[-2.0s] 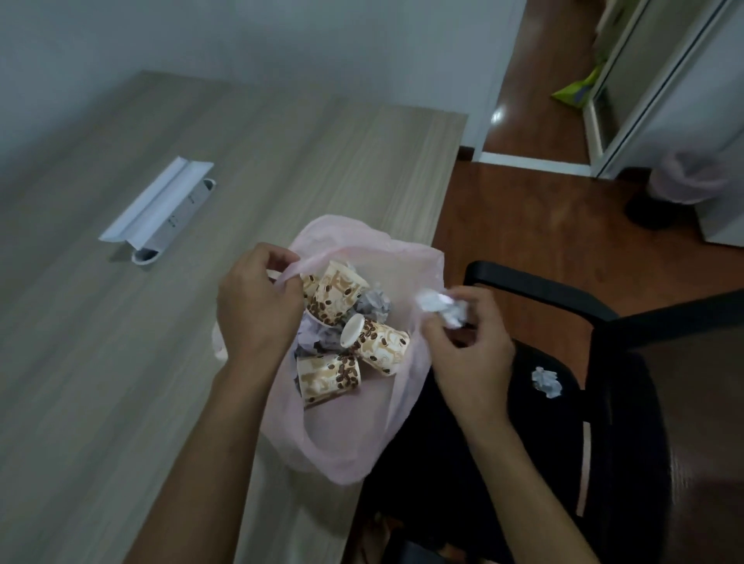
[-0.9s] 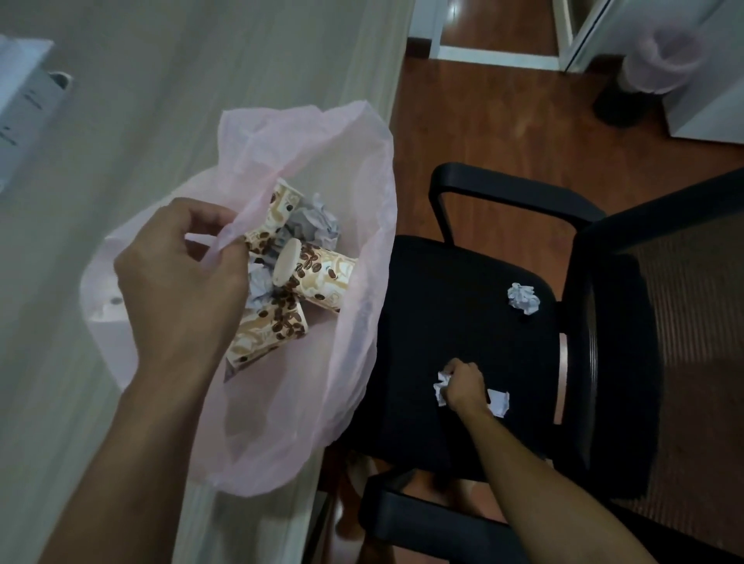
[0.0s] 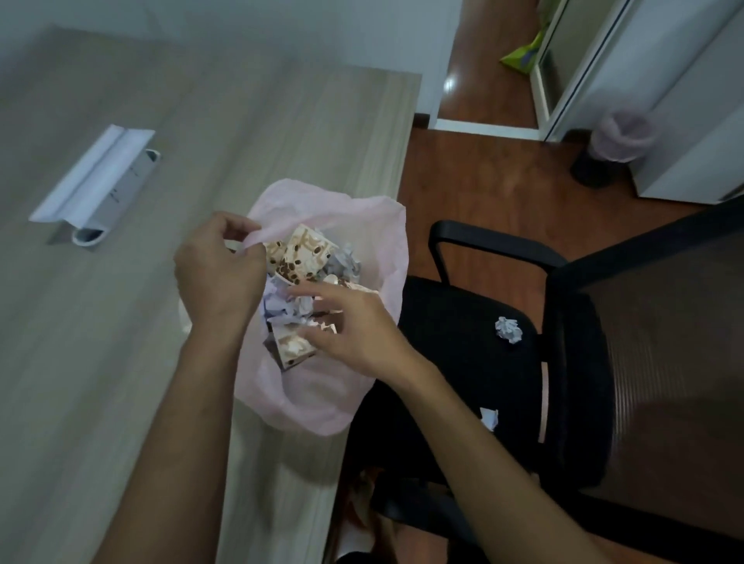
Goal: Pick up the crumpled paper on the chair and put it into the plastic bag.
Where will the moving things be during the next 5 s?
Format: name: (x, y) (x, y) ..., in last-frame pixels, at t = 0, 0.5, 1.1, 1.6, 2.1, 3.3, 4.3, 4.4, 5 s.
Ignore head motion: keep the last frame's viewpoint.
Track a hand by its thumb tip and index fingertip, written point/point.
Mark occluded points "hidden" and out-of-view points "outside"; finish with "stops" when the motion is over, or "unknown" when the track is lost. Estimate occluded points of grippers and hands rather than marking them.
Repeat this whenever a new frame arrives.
pink plastic bag: (314, 305) (299, 314) (297, 308) (316, 313) (317, 310) (300, 318) (302, 296) (305, 300) (302, 293)
crumpled white paper: (489, 419) (489, 419) (458, 405) (390, 302) hidden hidden hidden hidden hidden
crumpled white paper ball: (508, 330) (508, 330) (508, 330) (508, 330) (508, 330) (474, 344) hidden hidden hidden
left hand: (251, 244)/(257, 225) (299, 275)/(302, 261) (310, 286)/(311, 279) (241, 255)/(248, 235) (251, 238)/(256, 225) (335, 267)/(329, 266) (217, 211)/(210, 196) (241, 217)/(220, 190) (574, 228)/(522, 189)
right hand: (302, 329)/(291, 292) (443, 370)/(462, 357) (450, 409)/(451, 405) (383, 288)/(386, 273) (335, 260)/(324, 243) (474, 346)/(472, 341) (308, 272)/(296, 271) (338, 266)/(326, 268) (649, 219)/(629, 222)

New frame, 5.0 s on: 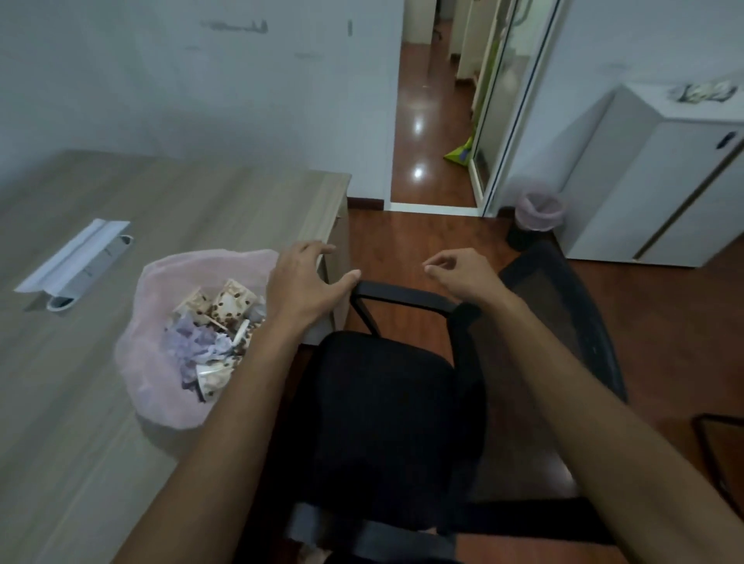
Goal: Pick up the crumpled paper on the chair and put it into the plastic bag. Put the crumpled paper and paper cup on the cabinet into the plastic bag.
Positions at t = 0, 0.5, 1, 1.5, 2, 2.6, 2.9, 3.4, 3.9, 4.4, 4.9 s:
pink plastic bag: (198, 337) (198, 337) (198, 337) (198, 337) (198, 337) (198, 337) (198, 337) (218, 337) (227, 292) (381, 90) (590, 139)
black office chair: (453, 419) (442, 406) (436, 405) (392, 376) (357, 353) (355, 350) (352, 362) (347, 353) (347, 353) (347, 353) hidden
left hand: (357, 271)/(333, 250) (632, 416)/(537, 363) (621, 488)/(536, 397) (516, 444)/(457, 381) (413, 409)/(377, 357) (403, 395)/(370, 349) (382, 372)/(357, 344) (187, 279)/(155, 261) (145, 221)/(148, 222) (304, 15)/(298, 16) (550, 64)/(551, 63)
right hand: (425, 265)/(420, 268) (570, 313)/(590, 278) (557, 309)/(572, 276) (485, 294)/(499, 263) (414, 271)/(429, 241) (395, 262)/(415, 233) (352, 268)/(362, 242) (268, 319)/(298, 323) (302, 250)/(302, 257) (478, 66)/(475, 67) (695, 105)/(693, 110)

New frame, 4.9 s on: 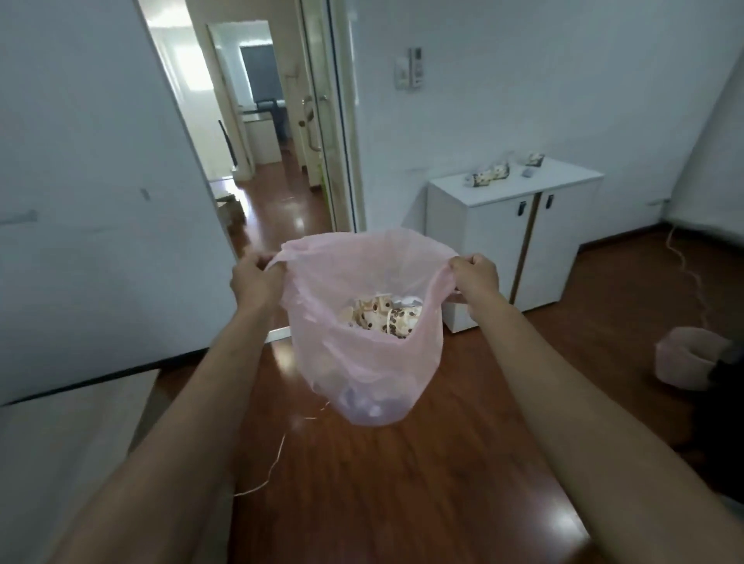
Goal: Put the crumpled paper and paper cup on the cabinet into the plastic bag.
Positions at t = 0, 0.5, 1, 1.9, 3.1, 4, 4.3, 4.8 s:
pink plastic bag: (365, 323) (470, 258) (484, 203) (477, 166) (491, 166) stops
coffee-bean print paper cup: (480, 179) (480, 179) (480, 179) hidden (502, 129) (495, 157) stops
crumpled lilac paper: hidden (475, 171) (475, 171) hidden hidden (480, 163) (483, 147) (488, 145)
left hand: (284, 258)/(283, 257) (424, 225)/(425, 222) (447, 172)/(447, 171) (452, 144)/(454, 141) (464, 130)/(465, 129) (477, 147)/(461, 143) (466, 142)/(460, 143) (462, 135)/(462, 137)
right hand: (453, 261)/(453, 266) (534, 231)/(531, 236) (536, 181)/(534, 183) (505, 145)/(505, 151) (511, 128)/(502, 124) (478, 171)/(472, 173) (478, 157)/(475, 155) (492, 147)/(482, 140)

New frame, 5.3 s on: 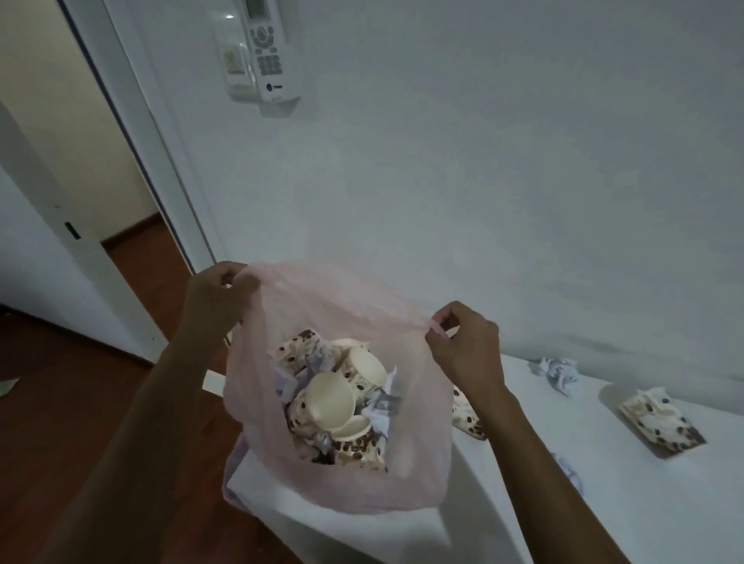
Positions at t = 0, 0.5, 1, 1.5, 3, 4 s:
pink plastic bag: (339, 390) (364, 388) (358, 380) (349, 381) (377, 388) (402, 382)
coffee-bean print paper cup: (322, 404) (351, 396) (351, 396) (351, 396) (351, 396) (372, 386)
coffee-bean print paper cup: (467, 415) (492, 409) (484, 346) (349, 345) (379, 327) (409, 323)
crumpled lilac paper: (475, 349) (475, 349) (475, 349) (475, 349) (454, 296) hidden
left hand: (253, 270)/(255, 277) (322, 286)/(325, 287) (326, 285)/(326, 285) (340, 297)/(342, 296) (323, 274)/(324, 276) (367, 272)/(366, 273)
right hand: (435, 332)/(433, 330) (472, 428)/(474, 395) (473, 365)/(505, 349) (344, 368)/(367, 323) (447, 304)/(448, 299) (499, 343)/(492, 333)

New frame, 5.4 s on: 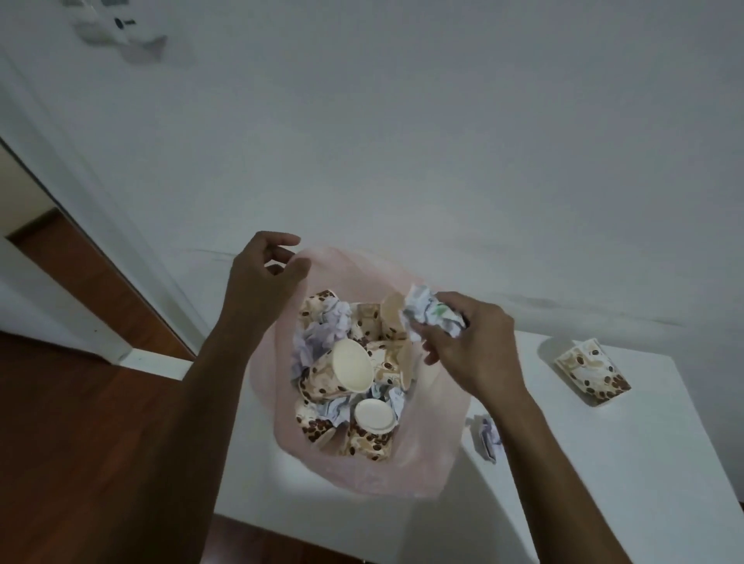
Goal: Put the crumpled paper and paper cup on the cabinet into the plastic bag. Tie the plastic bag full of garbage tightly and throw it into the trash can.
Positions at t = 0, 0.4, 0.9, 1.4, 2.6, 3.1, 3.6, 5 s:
pink plastic bag: (360, 374) (354, 372) (357, 375) (363, 372) (380, 380) (408, 394) (390, 381) (370, 341)
coffee-bean print paper cup: (339, 371) (339, 371) (339, 371) (339, 371) (339, 371) (339, 371) (339, 371) (363, 348)
coffee-bean print paper cup: (381, 319) (381, 319) (381, 319) (381, 319) (381, 319) (381, 319) hidden (422, 306)
crushed coffee-bean print paper cup: (594, 371) (594, 371) (594, 371) (594, 371) (594, 371) (575, 370) (445, 350) (352, 302)
crumpled printed white paper: (432, 312) (317, 326) (317, 326) (317, 326) hidden hidden hidden hidden
crumpled lilac paper ball: (491, 437) (491, 437) (491, 437) (501, 432) (395, 328) (395, 328) (395, 328) hidden
left hand: (304, 254)/(297, 239) (317, 258)/(313, 245) (356, 278)/(354, 268) (367, 270)/(369, 259) (374, 281)/(375, 271) (397, 283)/(401, 272) (363, 251)/(372, 240) (285, 245)/(272, 242)
right hand: (419, 324)/(418, 307) (339, 345)/(352, 290) (495, 373)/(505, 370) (490, 428)/(495, 421) (503, 333)/(514, 314) (565, 391)/(595, 366) (455, 384)/(474, 344) (481, 305)/(493, 290)

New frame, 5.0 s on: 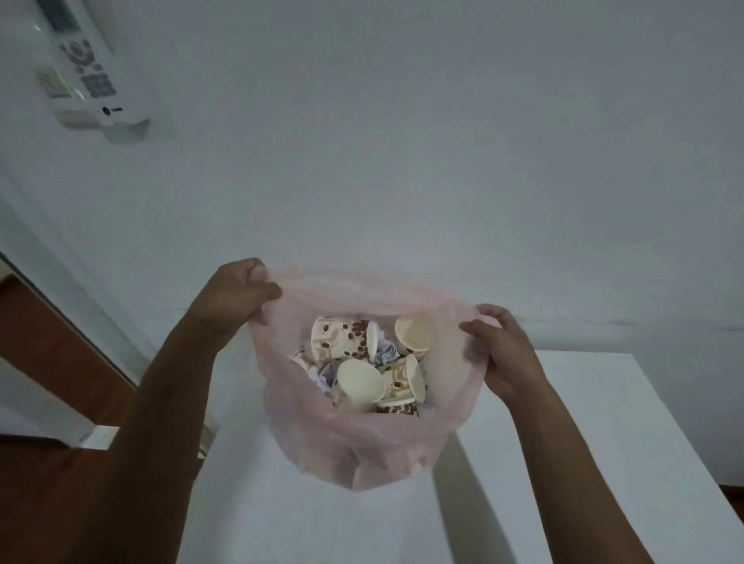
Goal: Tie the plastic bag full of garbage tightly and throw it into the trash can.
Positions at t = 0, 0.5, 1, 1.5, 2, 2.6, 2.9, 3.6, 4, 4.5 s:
pink plastic bag: (366, 374) (357, 319) (352, 337) (344, 309) (333, 322) (333, 349) (343, 350) (344, 359) (350, 382) (352, 396)
coffee-bean print paper cup: (414, 334) (421, 276) (414, 294) (423, 255) hidden hidden hidden hidden hidden hidden
left hand: (276, 293)/(265, 292) (223, 254)/(184, 245) (230, 264)/(215, 255) (223, 244)/(216, 235) (206, 240)/(191, 250) (247, 307)/(257, 267) (273, 279)/(279, 274) (270, 271)/(295, 269) (276, 270)/(304, 296) (334, 310)/(346, 362)
right hand: (462, 327)/(471, 313) (534, 226)/(548, 259) (541, 267)/(539, 288) (528, 225)/(532, 252) (510, 231)/(510, 253) (463, 303)/(467, 282) (444, 303)/(439, 300) (460, 289)/(446, 275) (459, 291)/(452, 319) (397, 305)/(386, 351)

